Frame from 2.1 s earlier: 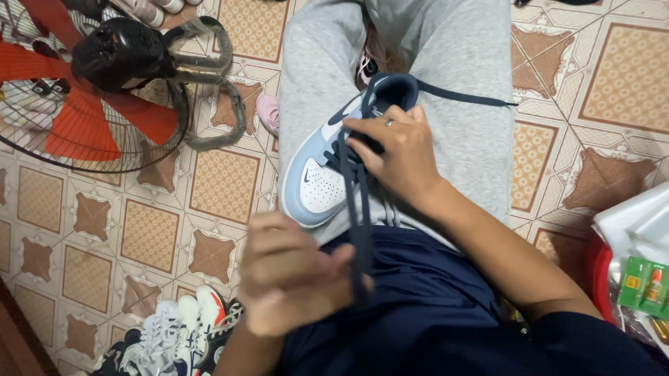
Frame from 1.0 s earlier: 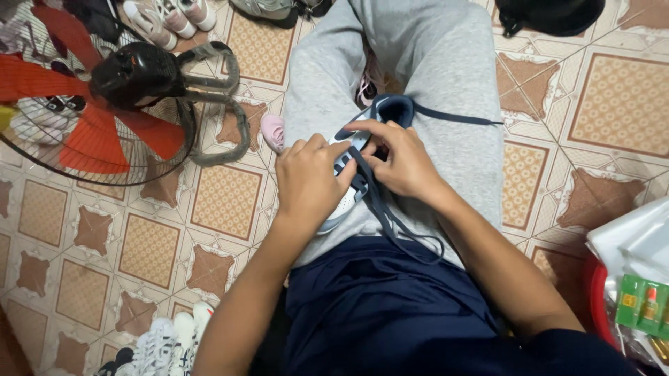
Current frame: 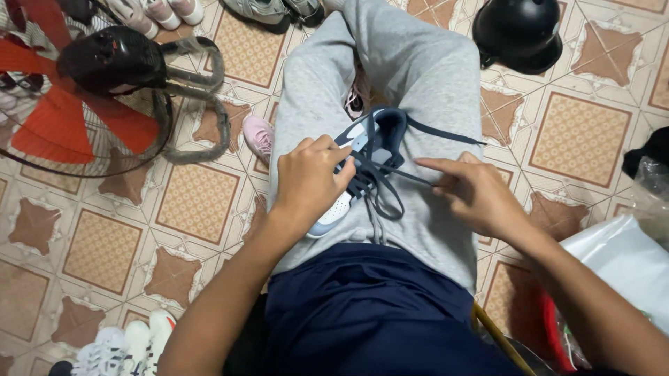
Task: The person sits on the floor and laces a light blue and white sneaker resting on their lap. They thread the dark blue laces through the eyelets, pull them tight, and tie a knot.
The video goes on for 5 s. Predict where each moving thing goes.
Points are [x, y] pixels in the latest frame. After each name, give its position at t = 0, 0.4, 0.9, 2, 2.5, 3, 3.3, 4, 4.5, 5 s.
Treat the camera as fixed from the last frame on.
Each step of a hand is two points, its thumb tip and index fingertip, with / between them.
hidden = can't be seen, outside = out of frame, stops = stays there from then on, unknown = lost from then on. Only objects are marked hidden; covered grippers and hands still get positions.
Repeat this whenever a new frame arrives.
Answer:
light blue and white sneaker: [355, 169] [358, 167] [358, 168] [355, 164] [358, 152] [368, 155] [369, 133] [359, 128] [371, 148] [380, 146]
dark blue shoelace: [376, 172] [374, 169] [368, 167] [357, 159] [357, 159] [357, 159] [357, 159] [357, 159] [357, 159] [398, 117]
left hand: [352, 159]/[349, 152] [347, 159]/[347, 150] [347, 157]/[346, 149] [335, 168]/[342, 139] [354, 179]/[345, 137] [335, 204]/[359, 131] [307, 136]/[312, 78] [331, 141]/[325, 115] [361, 149]/[362, 119] [394, 151]/[390, 166]
right hand: [437, 196]/[418, 164] [520, 211]/[502, 183] [601, 233]/[587, 209] [567, 200]/[554, 173] [388, 172]/[391, 136] [404, 178]/[401, 171] [370, 165]/[370, 165] [340, 181]/[339, 168] [389, 152]/[385, 120] [364, 138]/[357, 133]

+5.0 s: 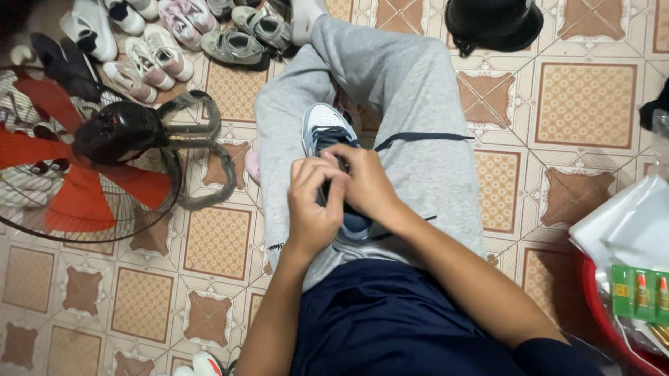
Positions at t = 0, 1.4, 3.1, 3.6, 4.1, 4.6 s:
light blue and white sneaker: [337, 167] [372, 171] [362, 184] [333, 163] [304, 148] [299, 146]
dark blue shoelace: [332, 142] [372, 147] hidden [372, 129] [312, 134] [300, 137]
left hand: [345, 171]/[347, 185] [80, 65]/[141, 78] [365, 178]/[384, 176] [346, 173]/[359, 166] [351, 162]/[320, 138] [351, 160]/[315, 135]
right hand: [325, 160]/[319, 156] [456, 165]/[457, 162] unknown

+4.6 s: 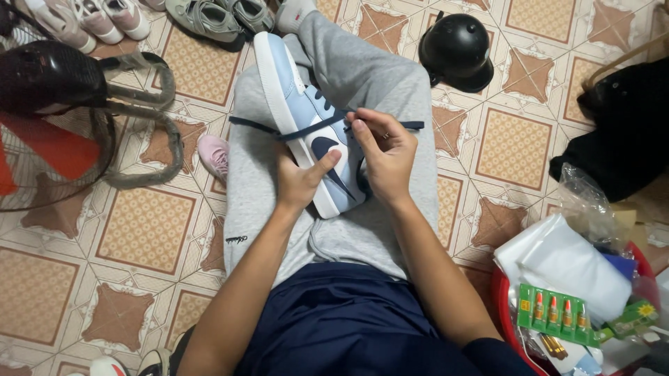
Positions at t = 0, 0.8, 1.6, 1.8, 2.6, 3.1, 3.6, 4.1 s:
dark blue shoelace: [334, 117] [333, 118] [331, 116] [331, 116] [338, 114] [337, 113] [337, 113] [349, 117]
left hand: [344, 157]/[303, 129] [343, 157]/[308, 131] [342, 155]/[304, 127] [342, 155]/[311, 131] [349, 156]/[306, 128] [347, 153]/[308, 128] [344, 156]/[319, 134] [348, 152]/[335, 143]
right hand: [354, 122]/[358, 109] [351, 124]/[346, 117] [340, 128]/[344, 119] [337, 129]/[339, 124] [353, 119]/[345, 141] [346, 121]/[340, 129] [352, 125]/[344, 131] [351, 138]/[350, 143]

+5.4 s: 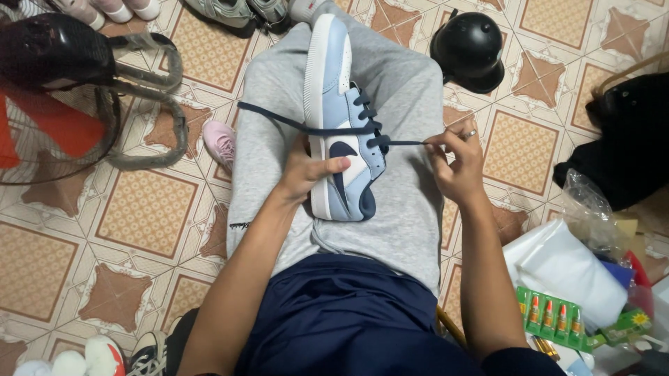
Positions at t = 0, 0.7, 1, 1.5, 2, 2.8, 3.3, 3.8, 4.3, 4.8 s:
light blue and white sneaker: [343, 125] [305, 121] [307, 124] [313, 128] [336, 130] [342, 128] [328, 135] [348, 128] stops
dark blue shoelace: [374, 134] [336, 134] [329, 135] [325, 128] [348, 123] [346, 113] [333, 119] [346, 122] [340, 121] [351, 118]
left hand: [360, 160]/[344, 133] [313, 160]/[319, 147] [306, 164]/[320, 146] [293, 152]/[328, 136] [328, 139]/[322, 154] [353, 135]/[348, 139] [353, 143]/[348, 151] [340, 131]/[329, 128] [349, 126]/[345, 132] [348, 131]/[343, 144]
right hand: [426, 144]/[427, 143] [478, 160]/[480, 157] [457, 163]/[455, 162] [397, 140]/[402, 122] [365, 141]/[366, 133] [365, 143]/[367, 139] [358, 146]/[358, 147] [372, 147]/[373, 145] [367, 144]/[369, 145] [372, 146]/[375, 152]

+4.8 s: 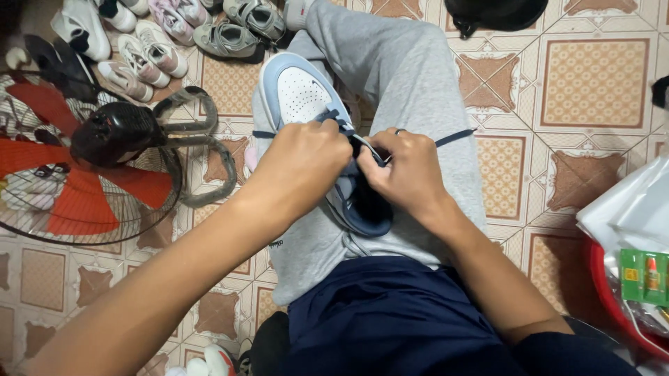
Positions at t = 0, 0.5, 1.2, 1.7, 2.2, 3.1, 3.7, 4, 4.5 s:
light blue and white sneaker: [328, 142] [334, 140] [324, 131] [305, 140] [309, 141] [326, 139] [331, 136] [332, 137] [336, 142]
dark blue shoelace: [337, 123] [334, 134] [334, 144] [316, 144] [315, 146] [333, 142] [338, 139] [339, 140] [342, 147]
left hand: [329, 141]/[328, 155] [324, 166]/[314, 144] [400, 194]/[388, 199] [432, 189]/[414, 200] [322, 185]/[305, 170] [328, 188]/[326, 183] [342, 185]/[336, 176] [342, 184]/[333, 175] [306, 150]/[302, 134]
right hand: [363, 146]/[370, 151] [364, 148]/[369, 150] [357, 157]/[356, 140] [336, 156]/[329, 150] [341, 143]/[342, 157] [345, 167]/[357, 135] [355, 155]/[355, 137] [358, 156]/[359, 138] [363, 170]/[364, 151]

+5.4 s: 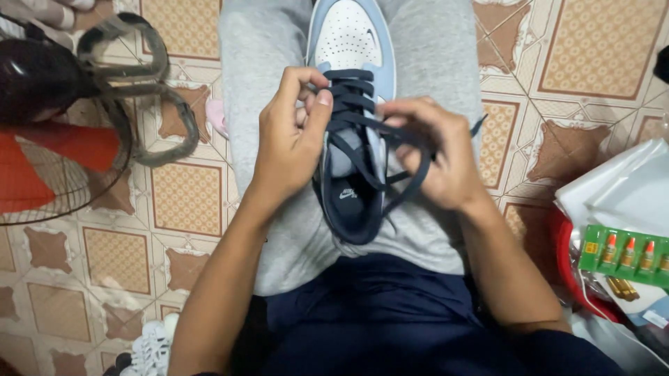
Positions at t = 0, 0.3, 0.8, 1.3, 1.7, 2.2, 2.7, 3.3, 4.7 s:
dark blue shoelace: [360, 119] [366, 108] [361, 108] [360, 110] [356, 115] [351, 115] [357, 121] [347, 111] [364, 107]
left hand: [327, 101]/[327, 89] [341, 98]/[343, 91] [338, 102]/[341, 88] [341, 112]/[336, 98] [343, 114]/[336, 105] [332, 106]/[322, 121] [333, 115]/[327, 123] [331, 120]/[328, 105] [330, 117]/[338, 108]
right hand: [390, 154]/[377, 108] [399, 102]/[384, 85] [380, 104]/[373, 96] [353, 111]/[355, 96] [356, 110]/[362, 109] [367, 107]/[371, 109] [379, 110]/[384, 120] [358, 119]/[361, 105] [386, 112]/[385, 112]

